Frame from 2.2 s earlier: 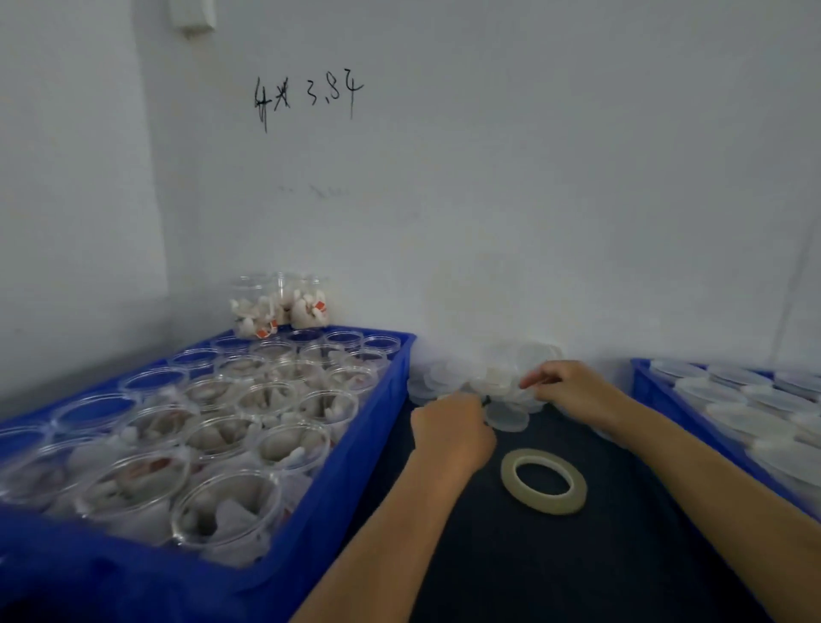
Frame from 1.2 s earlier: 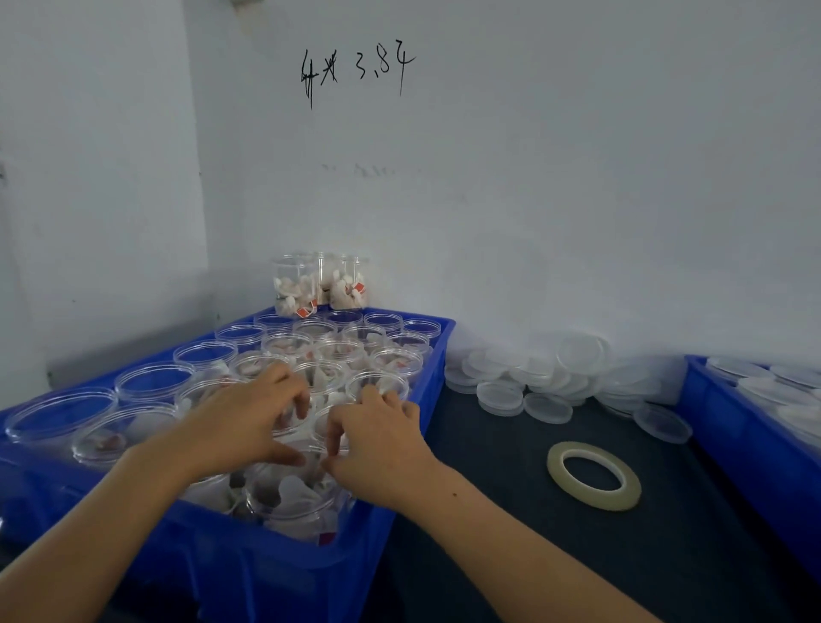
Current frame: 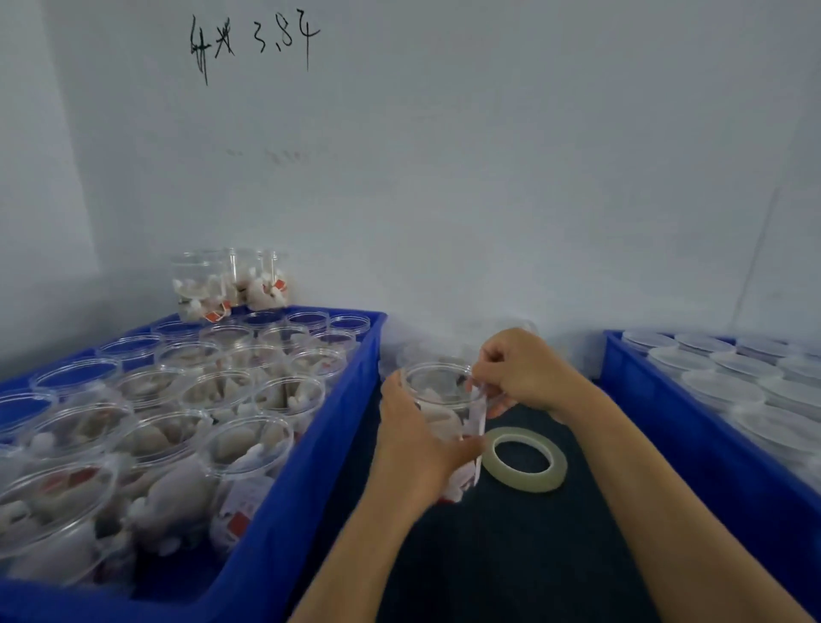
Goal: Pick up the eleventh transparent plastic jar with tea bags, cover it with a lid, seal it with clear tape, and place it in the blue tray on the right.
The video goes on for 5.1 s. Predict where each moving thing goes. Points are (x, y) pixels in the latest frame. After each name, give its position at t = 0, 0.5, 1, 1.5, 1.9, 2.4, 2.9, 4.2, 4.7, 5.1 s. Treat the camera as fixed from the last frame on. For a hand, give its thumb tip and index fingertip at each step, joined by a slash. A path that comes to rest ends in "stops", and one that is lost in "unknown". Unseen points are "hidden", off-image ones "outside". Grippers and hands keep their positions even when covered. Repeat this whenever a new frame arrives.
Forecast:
clear plastic jar with tea bags: (443, 434) (467, 441) (446, 431) (449, 428) (447, 429) (459, 428) (492, 447) (495, 456) (492, 447) (495, 444)
translucent round plastic lid: (433, 382) (433, 382) (433, 382) (433, 381) (452, 370) (548, 427) (527, 431) (535, 420) stops
left hand: (487, 437)/(420, 371) (493, 461)/(448, 403) (476, 459)/(432, 412) (472, 458)/(431, 408) (474, 459)/(429, 407) (483, 472)/(445, 406) (504, 493)/(479, 409) (469, 424)/(508, 475) (475, 424)/(502, 442) (477, 427)/(504, 440)
right hand: (477, 374)/(486, 385) (491, 399)/(501, 415) (471, 394)/(466, 395) (435, 406)/(440, 389) (459, 389)/(464, 389) (551, 426)/(542, 414) (526, 422)/(523, 392) (524, 438)/(515, 386) (526, 412)/(521, 376) (539, 421)/(525, 374)

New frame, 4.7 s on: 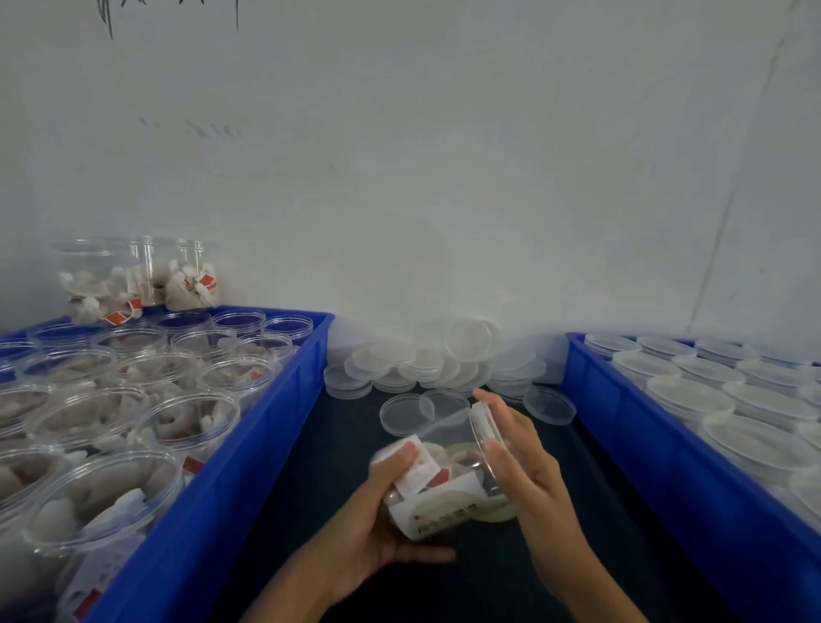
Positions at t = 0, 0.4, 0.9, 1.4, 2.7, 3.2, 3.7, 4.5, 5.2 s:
clear plastic jar with tea bags: (440, 478) (443, 476) (443, 469) (456, 472) (410, 466) (380, 460) stops
translucent round plastic lid: (491, 446) (493, 447) (505, 461) (487, 425) (408, 410) (379, 418) stops
roll of clear tape: (488, 495) (488, 495) (488, 495) (488, 495) (488, 495) (479, 474) (470, 459) (485, 483) (464, 500)
left hand: (420, 448)/(453, 468) (421, 454)/(454, 467) (444, 475)/(414, 432) (422, 450)/(472, 480) (453, 501)/(383, 415) (421, 499)/(352, 418) (440, 477)/(444, 439) (457, 496)/(459, 497) (451, 502)/(456, 486)
right hand: (479, 436)/(475, 391) (494, 449)/(480, 389) (509, 425)/(485, 403) (496, 433)/(479, 374) (477, 441)/(488, 397) (470, 493)/(468, 491) (475, 468)/(466, 491) (449, 533)/(461, 516) (450, 502)/(432, 473)

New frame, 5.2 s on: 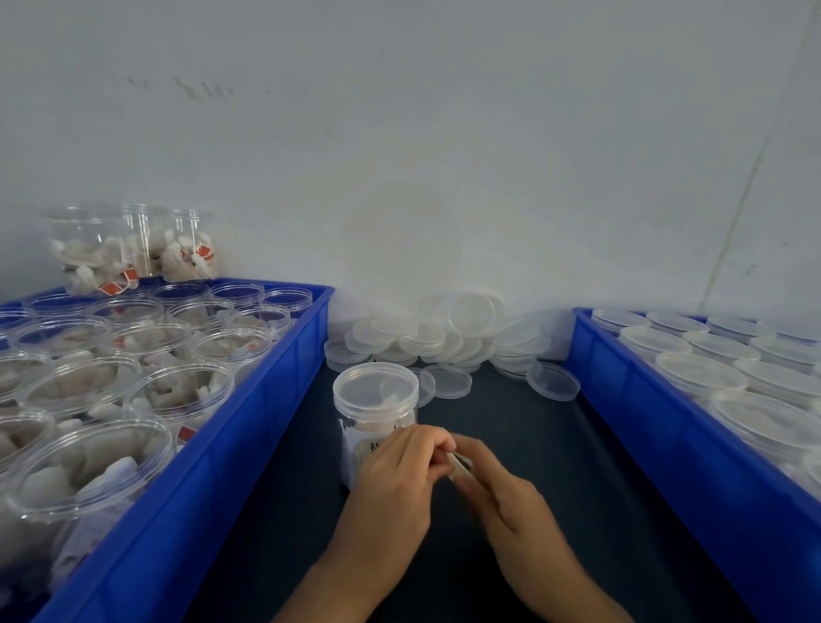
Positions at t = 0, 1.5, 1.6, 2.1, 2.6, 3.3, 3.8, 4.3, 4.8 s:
clear plastic jar with tea bags: (375, 430) (400, 445) (420, 463) (430, 478) (428, 481) (434, 479) stops
translucent round plastic lid: (376, 389) (398, 385) (422, 395) (427, 407) (422, 409) (434, 408) stops
roll of clear tape: (462, 473) (504, 424) (512, 418) (497, 410) (489, 407) (508, 404) (518, 446) (528, 493) hidden
left hand: (449, 474)/(453, 458) (426, 442)/(375, 364) (447, 449)/(394, 365) (469, 470)/(419, 377) (437, 416)/(417, 390) (442, 416)/(420, 395) (443, 422)/(417, 393) (434, 427)/(420, 400) (435, 418)/(421, 401)
right hand: (447, 474)/(428, 445) (486, 426)/(478, 449) (482, 417)/(480, 441) (453, 402)/(467, 443) (452, 401)/(460, 441) (477, 401)/(488, 439) (475, 400)/(490, 440) (465, 415)/(455, 389) (502, 403)/(480, 377)

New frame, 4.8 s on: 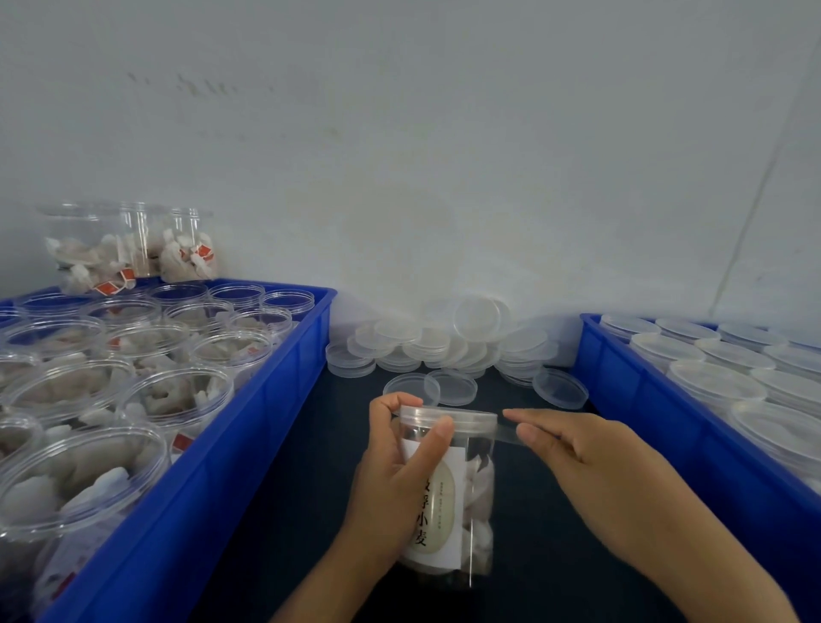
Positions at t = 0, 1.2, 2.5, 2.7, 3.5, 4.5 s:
clear plastic jar with tea bags: (448, 497) (451, 491) (456, 497) (457, 498) (413, 488) (425, 491)
translucent round plastic lid: (448, 420) (446, 415) (450, 419) (450, 419) (426, 417) (445, 423)
roll of clear tape: hidden (538, 445) (544, 492) (543, 492) (530, 464) (517, 459)
left hand: (446, 429)/(430, 410) (453, 425)/(444, 404) (463, 429)/(458, 406) (489, 442)/(453, 410) (458, 457)/(414, 384) (450, 432)/(423, 411)
right hand: (517, 414)/(493, 386) (481, 421)/(486, 425) (471, 430)/(478, 443) (467, 433)/(477, 445) (502, 448)/(498, 444) (488, 434)/(462, 393)

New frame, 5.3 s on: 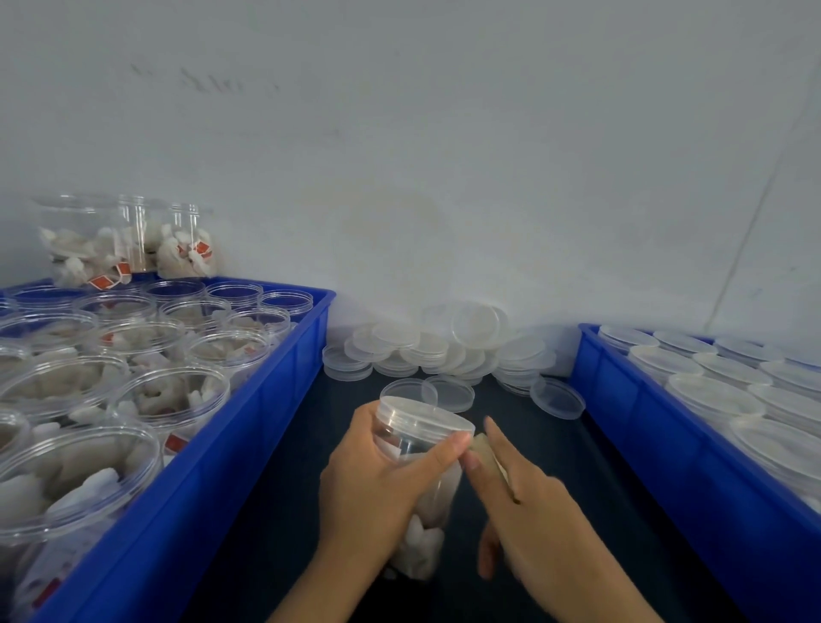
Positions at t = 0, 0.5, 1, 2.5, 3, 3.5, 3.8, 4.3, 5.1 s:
clear plastic jar with tea bags: (417, 493) (417, 498) (421, 510) (421, 516) (422, 503) (412, 501) (402, 501) (415, 518) (406, 502)
translucent round plastic lid: (426, 420) (429, 424) (435, 433) (435, 435) (433, 426) (421, 423) (414, 423) (430, 434) (414, 426)
roll of clear tape: (494, 470) (541, 472) (530, 472) (536, 471) (504, 491) (499, 484) (496, 480) (524, 477) (506, 478)
left hand: (473, 443)/(416, 412) (464, 453)/(419, 411) (463, 456)/(448, 440) (461, 451)/(444, 440) (439, 425)/(408, 413) (466, 447)/(399, 402) (455, 442)/(403, 411) (454, 463)/(435, 429) (467, 446)/(388, 400)
right hand: (460, 443)/(468, 398) (477, 449)/(472, 407) (480, 446)/(464, 408) (482, 452)/(470, 410) (473, 449)/(465, 413) (469, 449)/(462, 402) (482, 446)/(479, 424) (480, 448)/(463, 407) (457, 459)/(447, 395)

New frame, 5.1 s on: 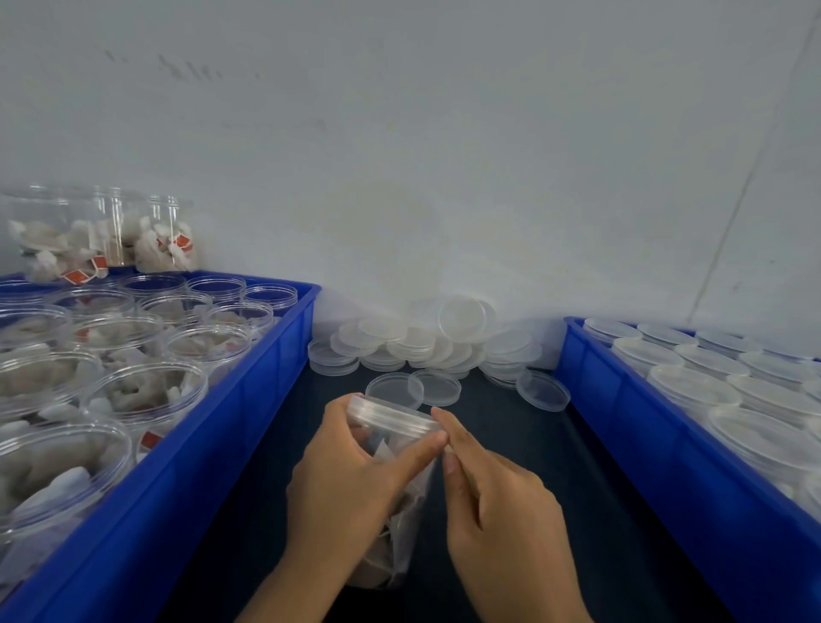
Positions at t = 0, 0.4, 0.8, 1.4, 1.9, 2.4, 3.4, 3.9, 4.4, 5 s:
clear plastic jar with tea bags: (387, 496) (378, 490) (387, 497) (396, 494) (380, 500) (390, 520) (386, 520) (396, 525) (398, 517) (409, 507)
translucent round plastic lid: (395, 420) (390, 415) (402, 423) (413, 423) (389, 426) (394, 432) (394, 435) (406, 440) (415, 435) (416, 427)
roll of clear tape: (487, 470) (477, 471) (504, 476) (497, 478) (494, 486) (510, 476) (497, 502) (490, 514) (508, 535) (495, 507)
left hand: (448, 439)/(371, 394) (426, 446)/(378, 400) (425, 466)/(400, 404) (428, 468)/(402, 390) (412, 482)/(389, 391) (402, 466)/(401, 404) (398, 489)/(401, 411) (413, 488)/(412, 423) (418, 449)/(420, 414) (456, 476)/(410, 398)
right hand: (437, 452)/(427, 389) (445, 452)/(449, 397) (451, 451)/(452, 403) (449, 454)/(438, 403) (455, 462)/(437, 435) (482, 461)/(445, 401) (459, 445)/(446, 439) (448, 445)/(420, 430) (455, 451)/(436, 428) (461, 449)/(468, 462)

